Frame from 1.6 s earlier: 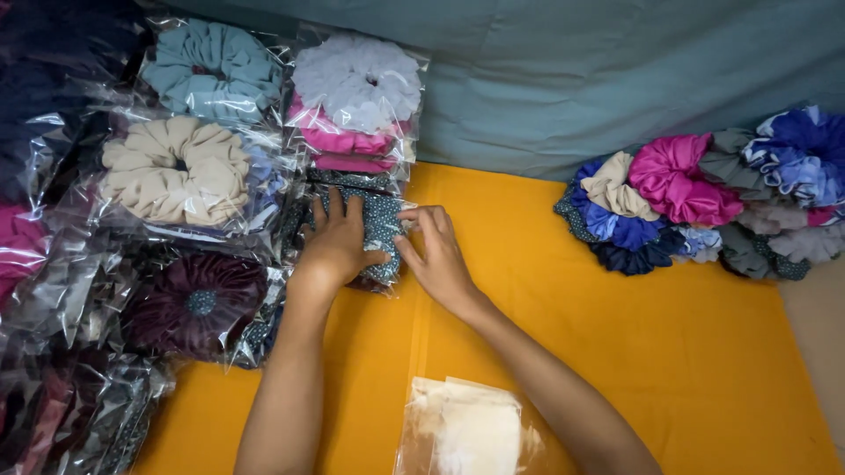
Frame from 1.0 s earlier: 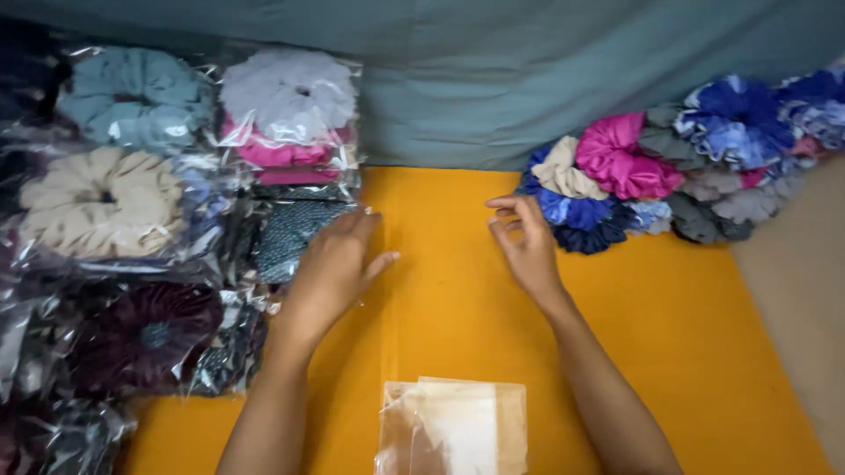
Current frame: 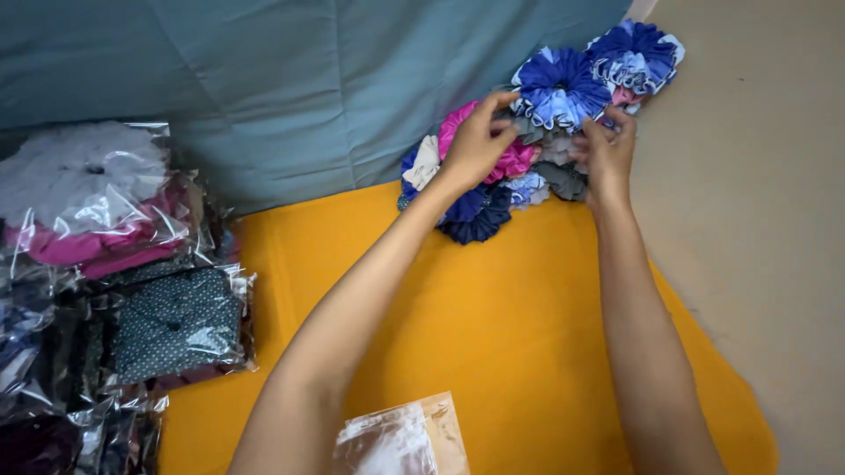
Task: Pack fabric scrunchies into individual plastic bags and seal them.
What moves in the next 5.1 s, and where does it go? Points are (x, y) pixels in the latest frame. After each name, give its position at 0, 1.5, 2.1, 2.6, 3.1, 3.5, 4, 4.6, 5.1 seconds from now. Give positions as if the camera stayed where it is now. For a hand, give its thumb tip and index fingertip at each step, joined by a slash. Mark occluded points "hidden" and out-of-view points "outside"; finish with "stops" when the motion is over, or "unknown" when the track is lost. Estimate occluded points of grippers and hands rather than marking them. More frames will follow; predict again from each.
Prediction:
blue satin scrunchie with white trim: (560, 88) (450, 179) (380, 283) (367, 289) (369, 287) (369, 286) (369, 283) stops
left hand: (519, 127)/(519, 92) (437, 192)/(399, 143) (353, 288)/(346, 281) (341, 310)/(332, 299) (344, 331)/(357, 319) (351, 337)/(351, 325) (345, 332)/(350, 320) (347, 328)/(349, 317) (353, 328)/(350, 318)
right hand: (586, 120)/(608, 112) (477, 168)/(490, 151) (381, 261)/(377, 237) (377, 321)/(362, 316) (363, 330)/(371, 319) (372, 332)/(372, 317) (377, 319)/(376, 318) (383, 321)/(382, 315) (387, 319)/(382, 312)

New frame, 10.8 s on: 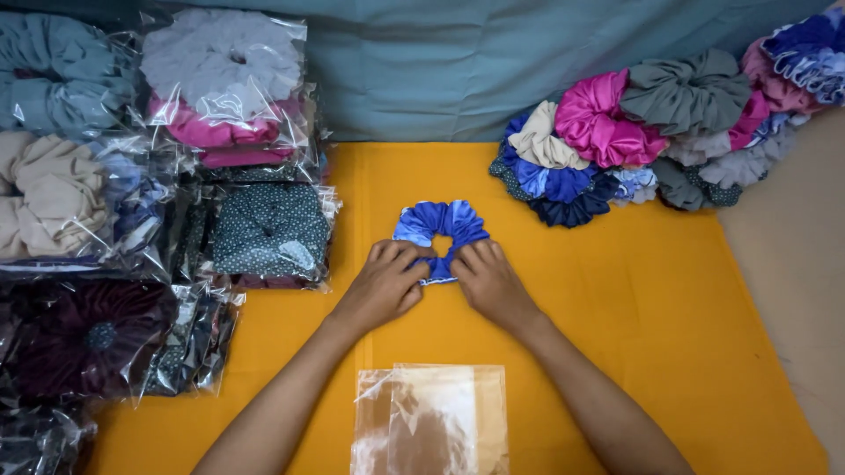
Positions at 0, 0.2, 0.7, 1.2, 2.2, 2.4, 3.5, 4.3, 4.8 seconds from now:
right hand: (457, 275)/(456, 273) (449, 293)/(454, 284) (453, 274)/(449, 270) (455, 276)/(452, 274) (447, 282)/(443, 284) (440, 282)/(438, 277) (450, 277)/(451, 275) (439, 284)/(441, 276) (440, 290)/(438, 276)

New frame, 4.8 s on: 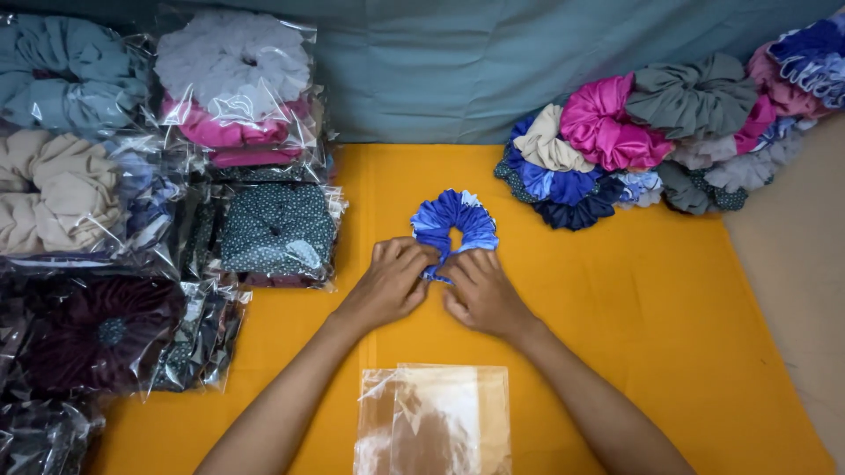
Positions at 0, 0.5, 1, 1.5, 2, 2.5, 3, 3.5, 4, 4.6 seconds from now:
blue satin scrunchie with white trim: (454, 234) (454, 232) (450, 233) (450, 233) (446, 237) (444, 241) (445, 241) (445, 241) (442, 241) (507, 252)
clear plastic bag: (452, 421) (452, 421) (452, 421) (452, 421) (452, 421) (452, 421) (452, 420) (445, 380) (425, 368) (425, 322)
left hand: (425, 282)/(434, 270) (423, 279)/(439, 267) (431, 272)/(426, 271) (422, 271)/(424, 265) (432, 280)/(433, 271) (420, 269)/(424, 266) (419, 381)/(417, 360) (417, 339)/(418, 342) (398, 306)/(415, 292) (395, 281)/(406, 268)
right hand: (444, 291)/(442, 277) (463, 272)/(462, 273) (460, 273)/(460, 270) (451, 282)/(452, 275) (450, 283)/(452, 283) (462, 282)/(456, 277) (467, 381)/(461, 358) (464, 327)/(458, 319) (457, 258)/(417, 264) (513, 255)/(494, 234)

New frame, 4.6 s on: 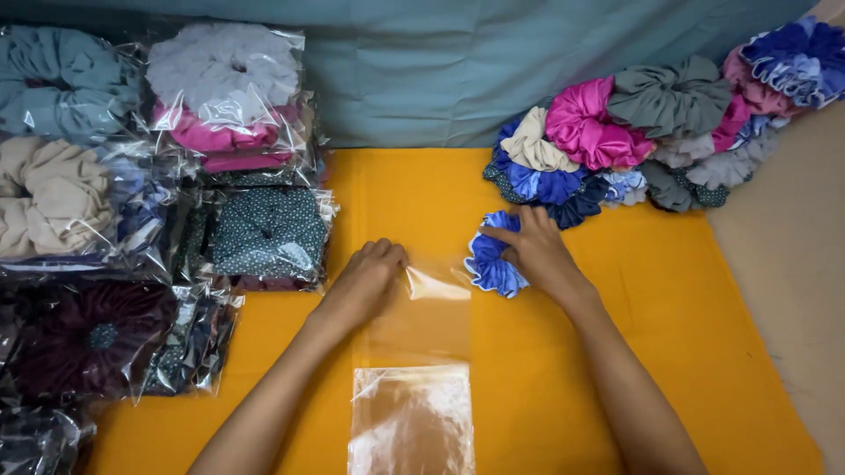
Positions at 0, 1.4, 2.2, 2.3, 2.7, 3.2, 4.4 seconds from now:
blue satin scrunchie with white trim: (500, 253) (462, 306) (444, 312) (444, 308) (450, 292) (455, 284) (439, 280)
clear plastic bag: (420, 323) (420, 251) (416, 244) (416, 243) (418, 234) (432, 229) (423, 235)
left hand: (390, 283)/(400, 270) (425, 277)/(421, 272) (428, 268)/(423, 268) (428, 267)/(423, 268) (430, 267)/(425, 267) (424, 268)/(406, 247) (401, 255)/(393, 237)
right hand: (506, 256)/(487, 236) (463, 297)/(445, 274) (442, 303)/(430, 286) (443, 298)/(434, 283) (455, 282)/(448, 267) (457, 274)/(472, 227) (472, 279)/(475, 227)

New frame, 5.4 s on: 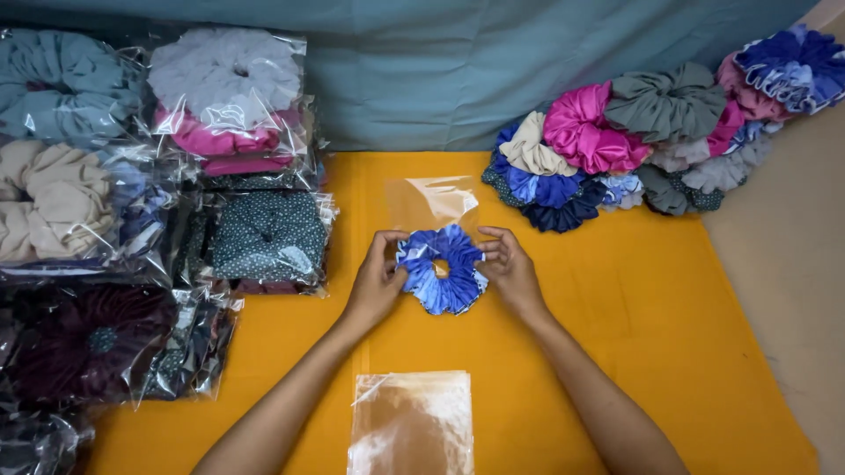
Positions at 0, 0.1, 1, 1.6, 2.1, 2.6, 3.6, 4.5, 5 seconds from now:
blue satin scrunchie with white trim: (441, 269) (441, 270) (441, 272) (441, 275) (440, 277) (441, 271) (447, 267) (450, 250) (447, 255)
left hand: (401, 270)/(404, 238) (404, 270)/(407, 239) (414, 275)/(414, 240) (417, 273)/(421, 245) (416, 271)/(420, 243) (412, 270)/(415, 241) (411, 272)/(420, 243) (413, 286)/(425, 241) (436, 326)/(435, 307)
right hand: (478, 265)/(484, 228) (475, 264)/(482, 229) (465, 265)/(476, 224) (456, 271)/(473, 223) (451, 274)/(474, 223) (476, 258)/(480, 240) (443, 304)/(434, 272) (441, 283)/(434, 253) (461, 299)/(442, 271)

